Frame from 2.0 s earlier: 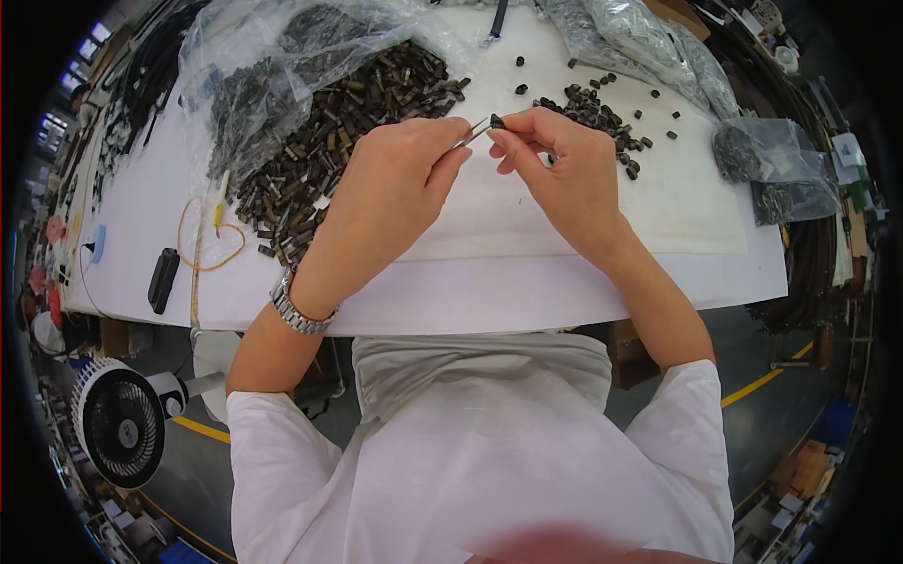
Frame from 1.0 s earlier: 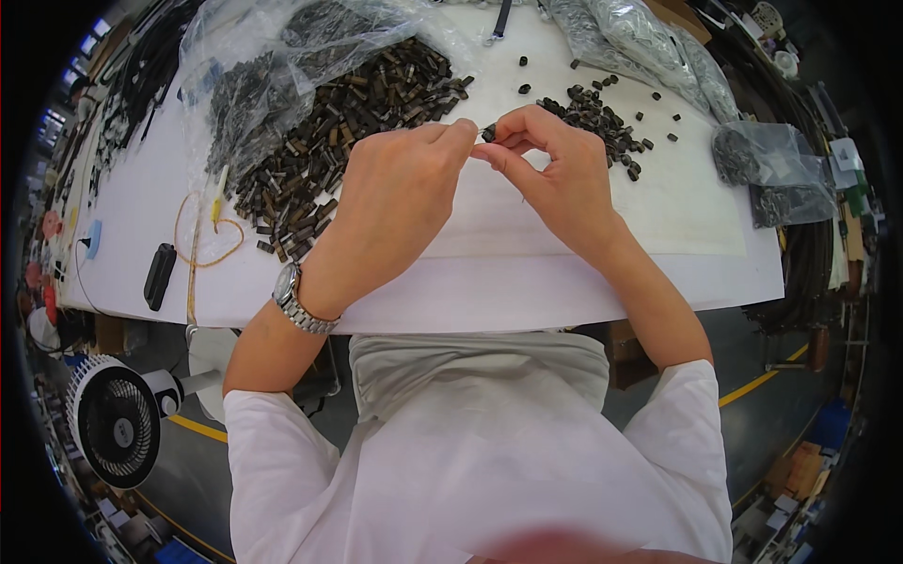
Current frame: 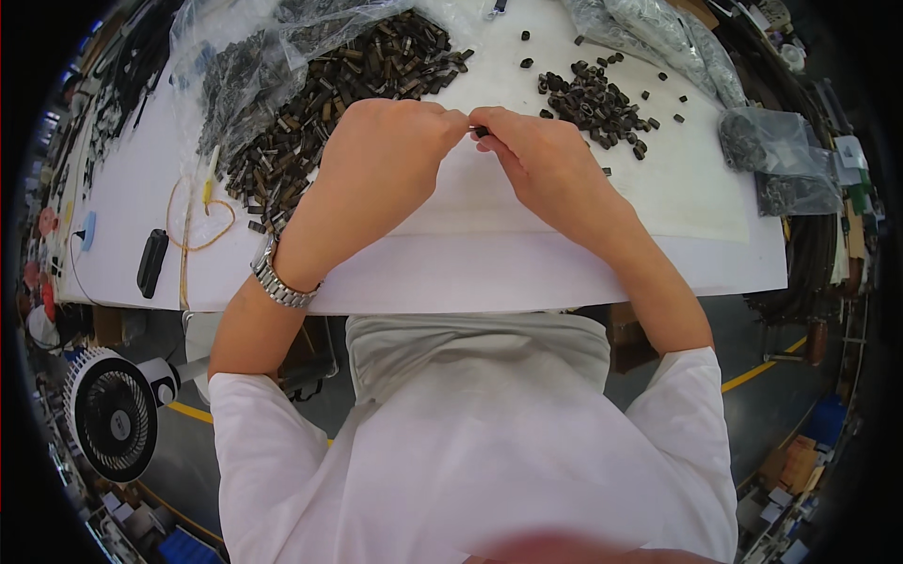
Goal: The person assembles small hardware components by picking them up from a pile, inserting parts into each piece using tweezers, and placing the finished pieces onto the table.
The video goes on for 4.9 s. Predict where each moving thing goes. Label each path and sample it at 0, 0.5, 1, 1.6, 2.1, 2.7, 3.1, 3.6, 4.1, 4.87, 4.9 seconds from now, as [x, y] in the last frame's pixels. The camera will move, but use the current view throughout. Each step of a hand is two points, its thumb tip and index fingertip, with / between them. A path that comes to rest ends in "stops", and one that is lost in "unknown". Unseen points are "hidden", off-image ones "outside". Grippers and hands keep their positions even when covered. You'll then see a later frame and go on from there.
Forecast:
metal tweezers with yellow end: [467, 128] [455, 151] [457, 129] [474, 145] [478, 119] [469, 116] [466, 125] [432, 101] [425, 92] [432, 96] [432, 96]
small dark loop piece: [481, 131] [476, 155] [478, 132] [500, 145] [500, 115] [492, 104] [501, 114] [477, 117] stops
left hand: [436, 133]/[443, 129] [446, 149]/[444, 148] [454, 127]/[452, 129] [469, 146]/[471, 172] [471, 125]/[475, 140] [459, 120]/[462, 111] [456, 132]/[463, 119] [473, 114]/[459, 116] [462, 100]/[470, 108] [470, 111]/[469, 110] [472, 109]/[472, 109]
right hand: [495, 143]/[480, 121] [496, 160]/[474, 141] [486, 144]/[471, 130] [516, 142]/[487, 135] [500, 134]/[494, 122] [515, 108]/[483, 112] [523, 103]/[489, 103] [495, 122]/[478, 107] [495, 117]/[479, 104] [499, 117]/[477, 120] [502, 115]/[480, 119]

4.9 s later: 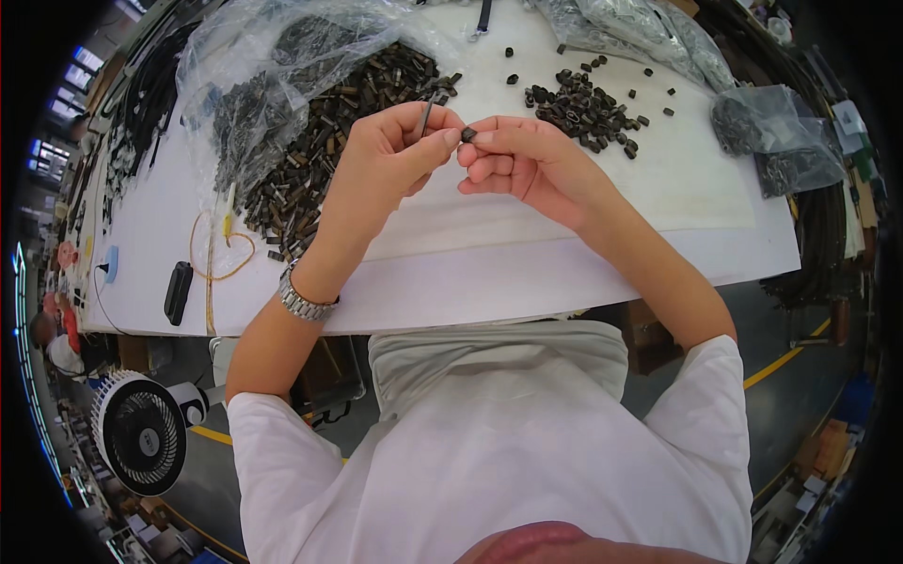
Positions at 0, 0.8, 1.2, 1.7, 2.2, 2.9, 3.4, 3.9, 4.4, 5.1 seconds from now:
metal tweezers with yellow end: [420, 124] [425, 139] [426, 138] [383, 104] [423, 94] [420, 87] [419, 108] [445, 134] [476, 108] [458, 111]
small dark loop piece: hidden hidden hidden hidden hidden [459, 104] [460, 126] [469, 148] [485, 117] [470, 116]
left hand: [458, 132]/[459, 132] [451, 140]/[451, 137] [452, 141]/[451, 138] [421, 106]/[421, 102] [416, 102]/[406, 102] [449, 96]/[452, 96] [452, 113]/[457, 117] [465, 144]/[457, 153] [479, 123]/[465, 128] [465, 117]/[456, 113]
right hand: [487, 134]/[468, 140] [482, 134]/[461, 141] [477, 139]/[455, 147] [531, 121]/[527, 122] [454, 168]/[460, 162] [465, 106]/[460, 98] [469, 110]/[459, 117] [473, 129]/[473, 139] [486, 105]/[489, 123] [479, 111]/[477, 111]

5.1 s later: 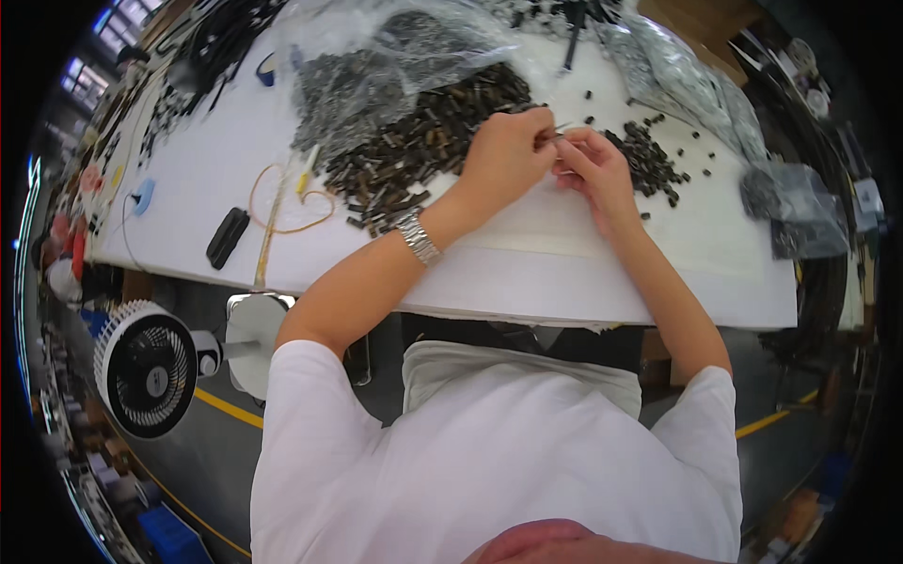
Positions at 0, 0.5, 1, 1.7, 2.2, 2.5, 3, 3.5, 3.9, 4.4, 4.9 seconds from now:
metal tweezers with yellow end: [547, 137] [529, 138] [520, 125] [522, 126] [532, 136] [529, 131] [490, 174] [491, 172] [488, 177] [500, 178] [514, 126]
small dark loop piece: [556, 144] [545, 138] [548, 144] [556, 151] [563, 162] [558, 161] [559, 159] [559, 157] [560, 156] [555, 136] [567, 142]
left hand: [553, 144]/[545, 138] [539, 145]/[537, 144] [546, 134]/[543, 135] [554, 141]/[553, 138] [555, 151]/[552, 146] [552, 154]/[550, 149] [566, 150]/[558, 147] [567, 143]/[558, 139] [564, 154]/[554, 150] [550, 140]/[540, 141] [559, 135]/[565, 135]
right hand: [565, 142]/[561, 141] [551, 143]/[548, 143] [557, 148]/[549, 149] [569, 144]/[554, 147] [573, 146]/[558, 155] [570, 155]/[558, 157] [578, 153]/[578, 154] [582, 142]/[577, 145] [572, 157]/[572, 159] [564, 136]/[567, 135] [583, 142]/[574, 129]

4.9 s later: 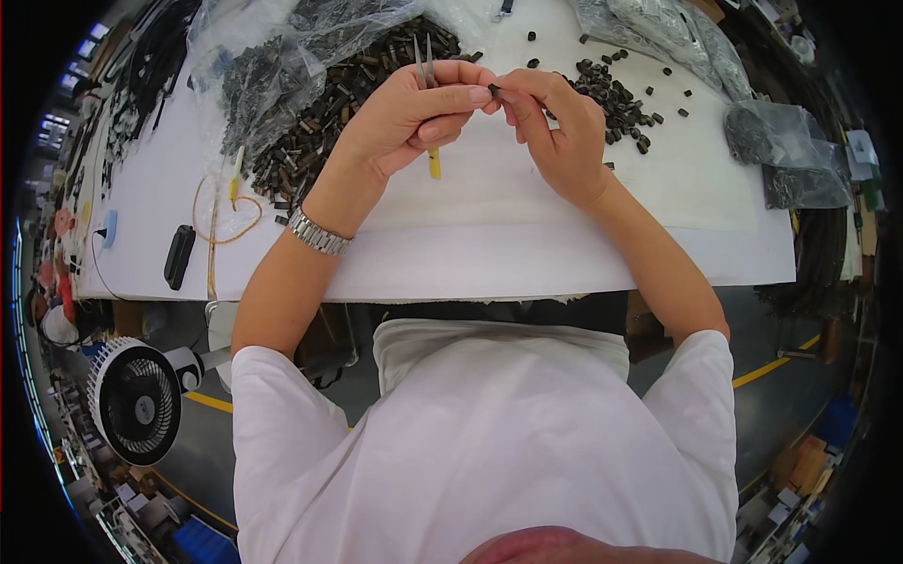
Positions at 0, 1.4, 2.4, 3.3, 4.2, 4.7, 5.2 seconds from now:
metal tweezers with yellow end: [427, 85] [460, 72] [473, 112] [485, 104] [480, 98] [484, 101] [469, 129]
small dark loop piece: [494, 92] [511, 82] [503, 99] [495, 94] [489, 97] [497, 103] [490, 125]
left hand: [482, 86]/[493, 84] [461, 83]/[462, 81] [479, 120]/[479, 117] [479, 119]/[479, 105] [464, 113]/[476, 95] [459, 114]/[474, 98] [462, 133]/[463, 146]
right hand: [514, 89]/[498, 76] [519, 92]/[514, 85] [507, 111]/[513, 98] [497, 105]/[508, 103] [489, 106]/[502, 102] [497, 113]/[499, 98] [502, 124]/[482, 126]

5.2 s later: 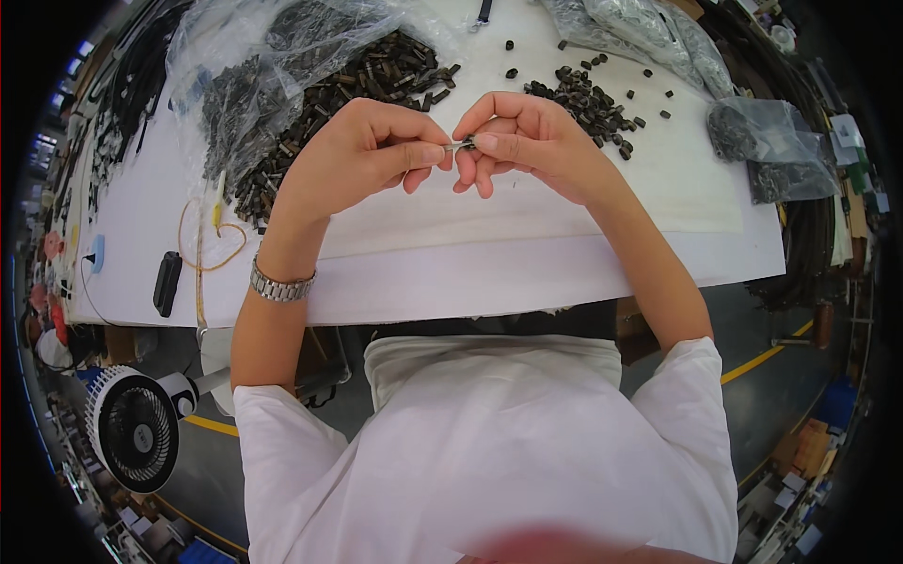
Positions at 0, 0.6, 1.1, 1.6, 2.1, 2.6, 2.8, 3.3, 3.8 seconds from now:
metal tweezers with yellow end: [447, 147] [447, 126] [457, 125] [410, 82] [409, 107] [430, 117] [428, 120] [418, 117] [426, 114]
small dark loop piece: [468, 142] [467, 118] [478, 115] hidden hidden hidden hidden hidden hidden
small dark loop piece: hidden hidden hidden [426, 83] [443, 118] [448, 134] [447, 139] [439, 110] hidden
left hand: [440, 151]/[442, 164] [447, 127]/[457, 148] [452, 125]/[463, 148] [403, 77]/[412, 92] [434, 99]/[434, 95] [441, 125]/[444, 129] [445, 138]/[448, 138] [436, 122]/[421, 128] [436, 114]/[421, 117]
right hand: [481, 141]/[461, 144] [474, 128]/[471, 126] [494, 120]/[497, 124] [447, 92]/[440, 81] [461, 115]/[461, 118] [463, 119]/[454, 114] [455, 125]/[448, 122] [447, 119]/[455, 129] [449, 113]/[443, 114]

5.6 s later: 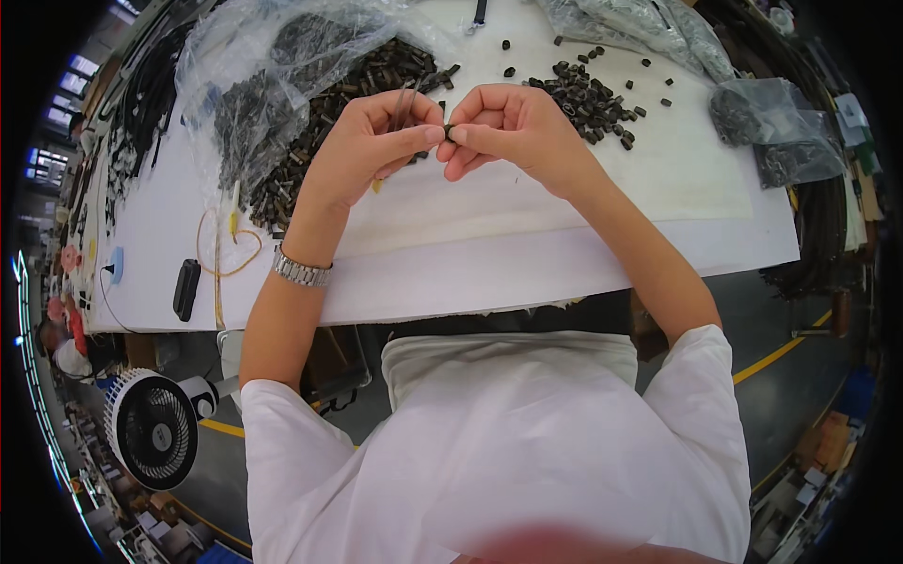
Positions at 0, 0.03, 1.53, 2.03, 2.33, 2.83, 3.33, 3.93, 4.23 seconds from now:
metal tweezers with yellow end: [399, 117] [399, 118] [383, 111] [388, 112] [404, 125] [391, 116] [385, 112] [425, 103] [441, 118]
small dark loop piece: [447, 133] [447, 134] [441, 101] [439, 103] [442, 109] [445, 118] [436, 112] [470, 90] [471, 98]
left hand: [440, 126]/[437, 127] [441, 127]/[437, 128] [429, 103]/[439, 99] [432, 109]/[431, 98] [431, 113]/[426, 105] [427, 115]/[426, 115] [422, 105]/[434, 114] [425, 111]/[432, 105] [443, 131]/[451, 127]
right hand: [462, 128]/[455, 129] [460, 131]/[455, 132] [450, 105]/[449, 98] [452, 111]/[439, 100] [455, 115]/[439, 104] [453, 117]/[435, 117] [453, 112]/[446, 113] [476, 100]/[479, 97] [471, 106]/[478, 104]

